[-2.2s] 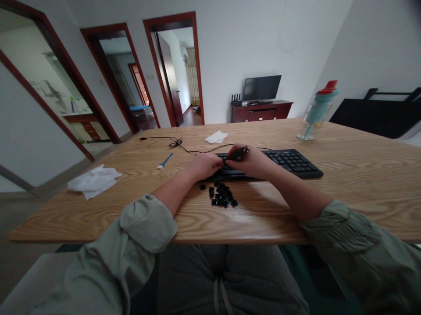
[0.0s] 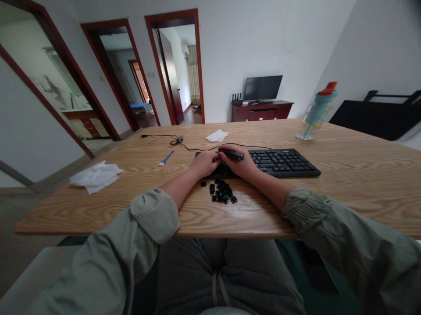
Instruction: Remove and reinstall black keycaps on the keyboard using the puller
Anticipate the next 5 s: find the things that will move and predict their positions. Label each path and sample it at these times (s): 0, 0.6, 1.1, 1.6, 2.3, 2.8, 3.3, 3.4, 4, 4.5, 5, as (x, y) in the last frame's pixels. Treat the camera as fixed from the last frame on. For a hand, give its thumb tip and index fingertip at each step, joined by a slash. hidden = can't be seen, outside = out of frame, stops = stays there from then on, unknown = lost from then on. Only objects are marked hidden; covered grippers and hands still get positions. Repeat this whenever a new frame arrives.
long black puller tool: (231, 154) (231, 157) (239, 150) (238, 148) (240, 147) (237, 161) (238, 176) (240, 173) (241, 171) (243, 171) (237, 159)
left hand: (221, 160)/(220, 164) (223, 163)/(224, 166) (217, 163)/(222, 159) (220, 163)/(223, 162) (221, 163)/(224, 164) (221, 165)/(221, 168) (217, 166)/(220, 166) (216, 164)/(218, 164) (222, 165)/(223, 166) (220, 164)/(223, 163) (224, 163)/(227, 155)
right hand: (221, 155)/(219, 149) (222, 158)/(219, 149) (227, 149)/(225, 144) (223, 151)/(222, 149) (227, 152)/(225, 152) (227, 164)/(223, 161) (230, 177)/(222, 169) (231, 176)/(223, 169) (232, 174)/(222, 167) (234, 173)/(225, 164) (228, 164)/(221, 158)

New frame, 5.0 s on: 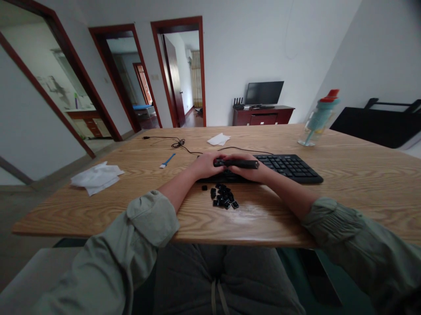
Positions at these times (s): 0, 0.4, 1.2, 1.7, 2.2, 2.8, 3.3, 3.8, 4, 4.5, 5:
long black puller tool: (239, 164) (234, 155) (239, 158) (242, 156) (243, 154) (237, 151) (239, 156) (239, 156) (239, 157) (243, 154) (266, 142)
left hand: (226, 167)/(229, 159) (226, 168)/(231, 160) (227, 169)/(231, 167) (226, 168)/(228, 165) (223, 170)/(227, 168) (225, 169)/(226, 166) (228, 169)/(228, 166) (228, 169)/(231, 165) (228, 168)/(230, 166) (223, 166)/(229, 161) (224, 170)/(227, 166)
right hand: (230, 168)/(223, 162) (223, 161)/(220, 161) (223, 157)/(221, 164) (227, 155)/(226, 162) (229, 156)/(228, 164) (224, 155)/(226, 164) (225, 155)/(226, 164) (225, 155)/(224, 162) (225, 155)/(225, 163) (228, 152)/(229, 161) (249, 137)/(248, 145)

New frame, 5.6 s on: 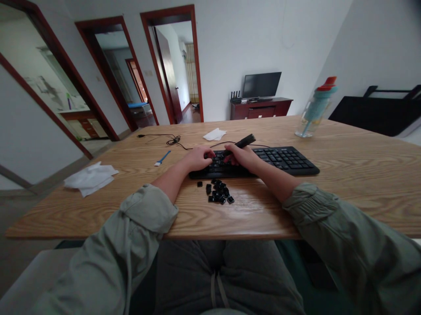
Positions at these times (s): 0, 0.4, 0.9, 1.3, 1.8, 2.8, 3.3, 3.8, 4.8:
long black puller tool: (241, 144) (242, 143) (240, 146) (235, 149) (236, 151) (250, 142) (246, 143) stops
left hand: (209, 160)/(215, 158) (210, 161)/(215, 160) (220, 166)/(222, 157) (223, 165)/(227, 159) (221, 162)/(222, 161) (212, 161)/(219, 154) (215, 154)/(212, 152) (217, 158)/(219, 153) (216, 161)/(218, 160)
right hand: (225, 147)/(227, 155) (227, 146)/(228, 156) (224, 146)/(225, 157) (222, 149)/(221, 157) (222, 150)/(222, 157) (234, 137)/(232, 148) (227, 141)/(225, 148) (228, 142)/(223, 151) (228, 149)/(226, 153)

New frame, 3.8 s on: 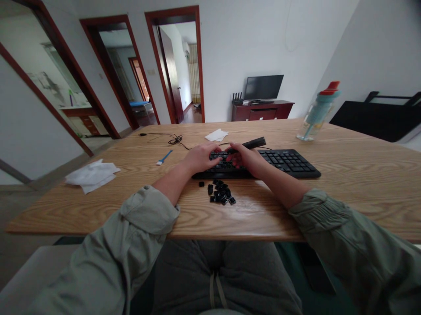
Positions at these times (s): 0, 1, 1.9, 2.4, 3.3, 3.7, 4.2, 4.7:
long black puller tool: (249, 145) (249, 147) (244, 151) (237, 156) (234, 161) (235, 158) (234, 160) (234, 163)
left hand: (219, 158)/(221, 154) (218, 161)/(220, 160) (217, 164)/(220, 164) (218, 162)/(220, 165) (217, 163)/(218, 164) (217, 164)/(220, 163) stops
right hand: (230, 143)/(225, 152) (230, 150)/(229, 154) (227, 152)/(227, 154) (223, 153)/(223, 158) (222, 160)/(221, 156) (223, 157)/(221, 152) (223, 159)/(220, 153) (223, 160)/(218, 153)

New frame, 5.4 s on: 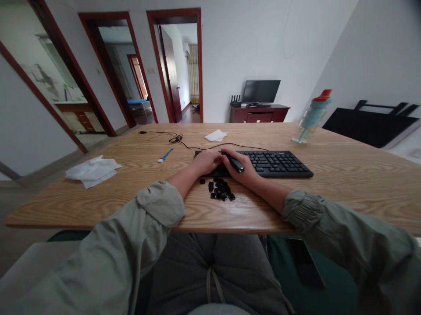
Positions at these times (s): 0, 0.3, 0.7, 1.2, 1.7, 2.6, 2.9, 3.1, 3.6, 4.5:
long black puller tool: (234, 162) (232, 163) (234, 163) (241, 152) (259, 136) (276, 132) (277, 130) (318, 124) (307, 131) (288, 146)
left hand: (222, 161)/(223, 163) (221, 161)/(223, 163) (223, 159)/(223, 162) (216, 160)/(223, 156) (210, 160)/(215, 158) (201, 153)/(204, 150) (195, 150)/(197, 148) (197, 151)/(198, 147) (210, 145)/(206, 144) (214, 141)/(210, 140)
right hand: (224, 159)/(219, 151) (225, 161)/(219, 152) (226, 159)/(221, 150) (228, 148)/(225, 144) (245, 135)/(239, 139) (255, 138)/(258, 138) (258, 137)/(260, 138) (284, 131)/(286, 134) unknown

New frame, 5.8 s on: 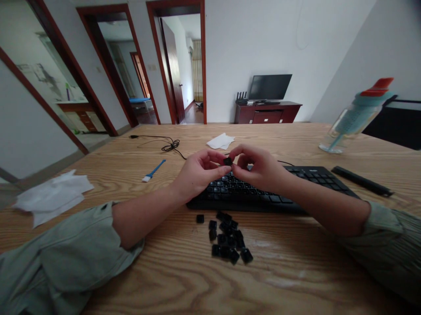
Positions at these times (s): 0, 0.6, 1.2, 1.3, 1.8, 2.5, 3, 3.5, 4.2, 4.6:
black keycap: (228, 161) (223, 164) (226, 161) (227, 161) (226, 162) (231, 170) (232, 177) hidden hidden hidden
left hand: (232, 169)/(226, 161) (227, 169)/(219, 164) (227, 168)/(226, 159) (225, 166)/(227, 157) (224, 162)/(227, 157) (205, 148)/(209, 150) (223, 190)/(231, 184) (225, 191)/(232, 183) (208, 170)/(213, 168) (200, 159)/(205, 161)
right hand: (230, 170)/(230, 163) (228, 172)/(223, 164) (228, 165)/(227, 158) (229, 167)/(225, 158) (231, 171)/(225, 160) (232, 174)/(230, 171) (234, 183)/(231, 179) (235, 183)/(231, 184) (233, 183)/(236, 186) (238, 182)/(233, 179)

